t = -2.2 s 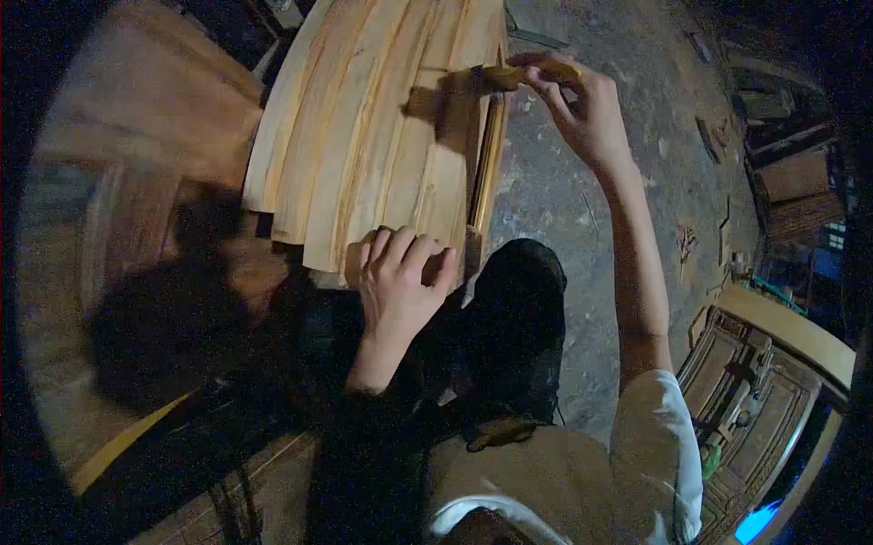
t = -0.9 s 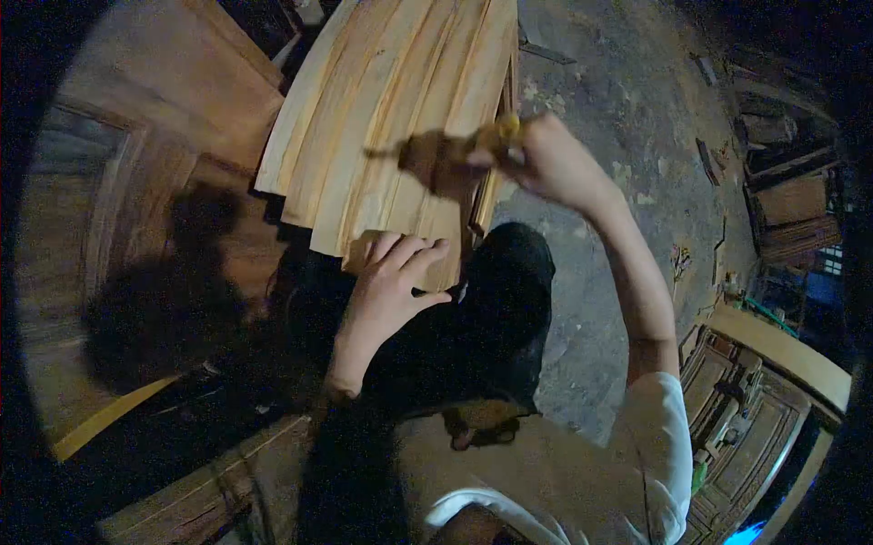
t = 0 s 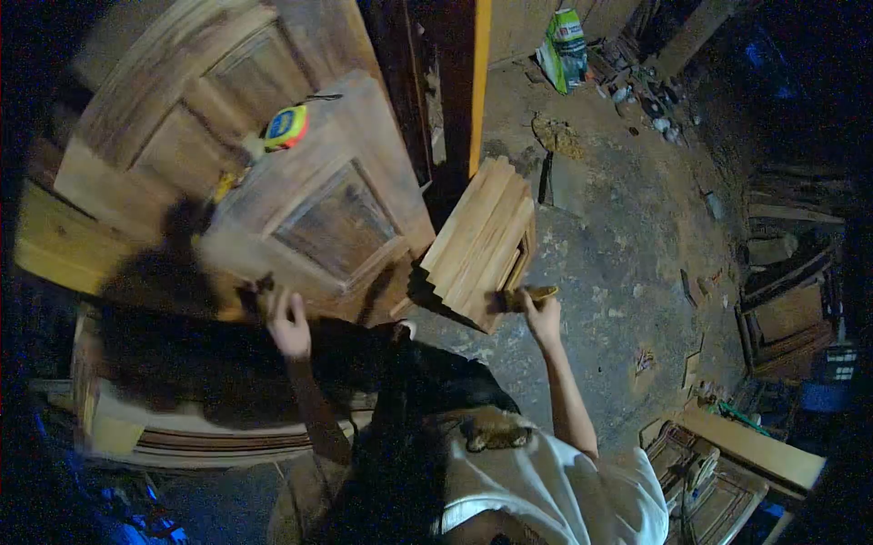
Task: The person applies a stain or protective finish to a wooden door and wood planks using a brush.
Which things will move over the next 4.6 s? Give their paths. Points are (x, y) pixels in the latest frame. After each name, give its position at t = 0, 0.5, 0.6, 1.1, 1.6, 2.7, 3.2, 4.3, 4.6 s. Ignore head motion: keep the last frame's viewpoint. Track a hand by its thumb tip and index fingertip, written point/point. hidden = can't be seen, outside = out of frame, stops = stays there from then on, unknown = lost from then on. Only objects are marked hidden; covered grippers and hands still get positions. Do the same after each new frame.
small yellow-handled paintbrush: (528, 296) (401, 173) (392, 147) (322, 198) (296, 203) (328, 181) (276, 205) (237, 249) (242, 261)
left hand: (295, 295)/(288, 286) (205, 229)/(192, 216) (212, 228)/(190, 214) (222, 233)/(197, 215) (221, 231)/(197, 214) (223, 232)/(197, 214) (223, 233)/(198, 215) (193, 260)/(190, 256) (193, 259)/(193, 257)
right hand: (522, 291)/(522, 291) (409, 186)/(408, 178) (397, 159)/(398, 147) (333, 211)/(331, 200) (320, 228)/(307, 213) (342, 209)/(332, 187) (307, 228)/(288, 208) (262, 277)/(240, 259) (266, 279)/(243, 267)

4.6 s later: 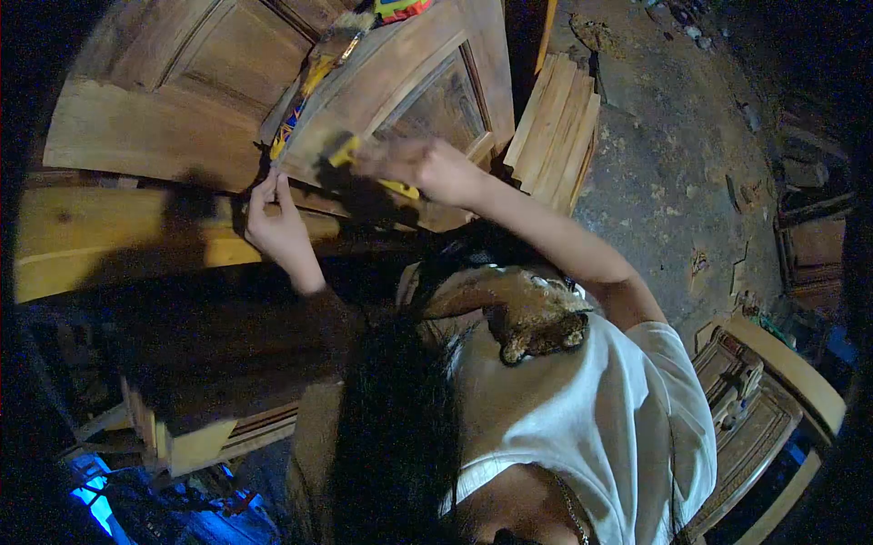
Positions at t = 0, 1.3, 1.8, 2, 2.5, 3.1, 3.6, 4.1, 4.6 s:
small yellow-handled paintbrush: (360, 161) (383, 171) (400, 137) (403, 154) (442, 98) (440, 110) (478, 66) (500, 47) (464, 61)
right hand: (398, 178)/(364, 167) (424, 180)/(393, 173) (438, 159)/(412, 148) (435, 170)/(411, 156) (462, 129)/(446, 106) (466, 135)/(452, 123) (491, 85)/(487, 70) (513, 63)/(507, 52) (479, 76)/(472, 69)

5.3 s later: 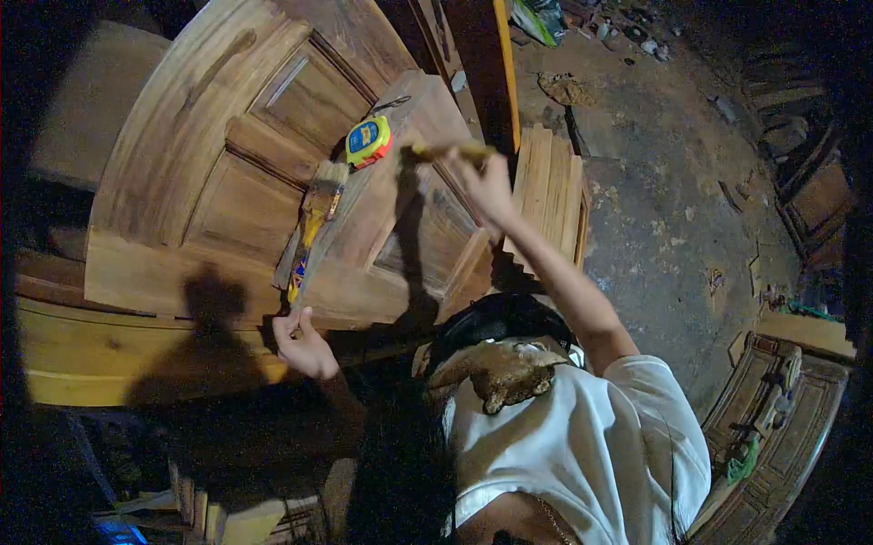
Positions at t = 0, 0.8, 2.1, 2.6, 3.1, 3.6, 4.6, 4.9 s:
small yellow-handled paintbrush: (439, 154) (438, 165) (443, 174) (420, 198) (436, 178) (456, 153) (481, 148) (414, 248)
right hand: (455, 159)/(454, 156) (457, 167)/(451, 162) (447, 186)/(442, 178) (439, 221)/(420, 197) (455, 202)/(442, 183) (470, 172)/(457, 159) (486, 162)/(479, 148) (420, 255)/(417, 248)

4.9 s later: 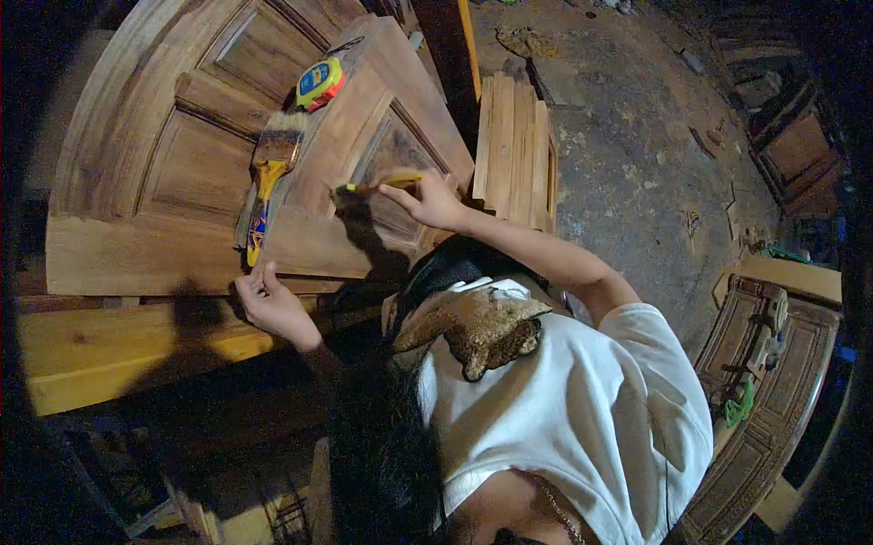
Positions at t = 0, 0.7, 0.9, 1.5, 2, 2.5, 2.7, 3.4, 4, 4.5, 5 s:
small yellow-handled paintbrush: (377, 184) (441, 92) (456, 104) (442, 67) (443, 58) (437, 52) (423, 40) (452, 75) (464, 109) (463, 109) (454, 105)
left hand: (269, 260)/(263, 275) (268, 261)/(262, 275) (266, 262)/(260, 274) (268, 262)/(261, 274) (269, 264)/(262, 275) (267, 265)/(260, 275) (267, 263)/(260, 276) (266, 262)/(261, 275) (267, 275)/(257, 280) (251, 281)/(235, 294) (251, 282)/(233, 294)
right hand: (384, 190)/(380, 185) (455, 87)/(453, 85) (462, 98)/(465, 100) (452, 63)/(451, 62) (450, 51)/(446, 54) (450, 43)/(447, 45) (446, 40)/(445, 43) (462, 69)/(464, 74) (468, 102)/(467, 104) (475, 108)/(474, 108) (465, 105)/(463, 107)

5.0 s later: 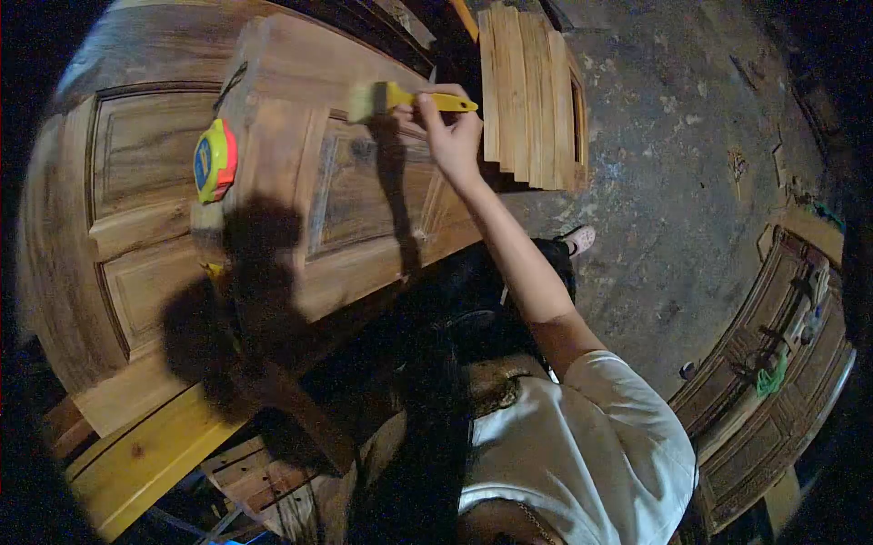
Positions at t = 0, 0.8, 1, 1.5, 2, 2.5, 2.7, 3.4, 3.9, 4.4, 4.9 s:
small yellow-handled paintbrush: (409, 101) (373, 179) (358, 209) (367, 230) (380, 217) (395, 210) (393, 245) (432, 161) (436, 182) (422, 246) (473, 355)
left hand: (250, 343)/(240, 352) (253, 336)/(242, 345) (256, 332)/(246, 340) (259, 334)/(252, 340) (256, 338)/(254, 340) (256, 339)/(254, 345) (258, 336)/(255, 343) (255, 339)/(246, 349) (255, 339)/(251, 351) (252, 339)/(247, 341) (455, 365)/(445, 361)
right hand: (423, 99)/(424, 99) (400, 209)/(379, 177) (389, 234)/(367, 209) (395, 250)/(380, 229) (409, 235)/(399, 222) (432, 232)/(410, 214) (429, 249)/(405, 243) (444, 192)/(434, 158) (449, 199)/(433, 174) (439, 262)/(422, 243) (489, 363)/(475, 352)

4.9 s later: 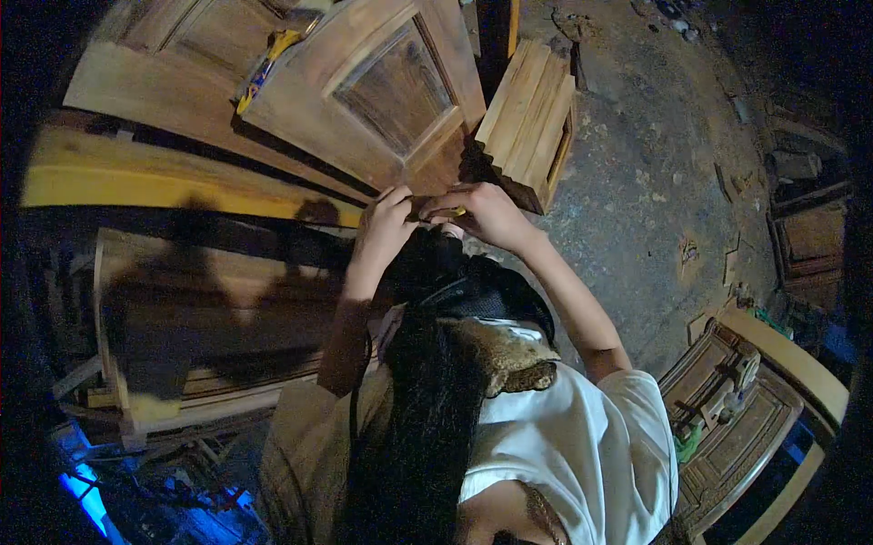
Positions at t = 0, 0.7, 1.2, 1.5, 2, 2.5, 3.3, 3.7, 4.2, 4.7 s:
small yellow-handled paintbrush: (439, 208) (325, 148) (268, 138) (353, 161) (352, 156) (329, 138) (384, 184) (404, 204) (410, 210) (411, 190)
left hand: (417, 217)/(411, 207) (315, 157)/(315, 135) (271, 129)/(262, 119) (349, 176)/(345, 148) (343, 170)/(350, 143) (321, 151)/(320, 124) (385, 188)/(384, 169) (404, 196)/(408, 188) (409, 201)/(409, 193) (419, 186)/(412, 185)
right hand: (451, 220)/(442, 204) (465, 192)/(462, 187) (471, 179)/(467, 175) (472, 181)/(466, 175) (483, 186)/(478, 180) (503, 193)/(495, 185) (480, 205)/(474, 202) (475, 219)/(470, 220) (473, 212)/(469, 209) (401, 203)/(414, 185)

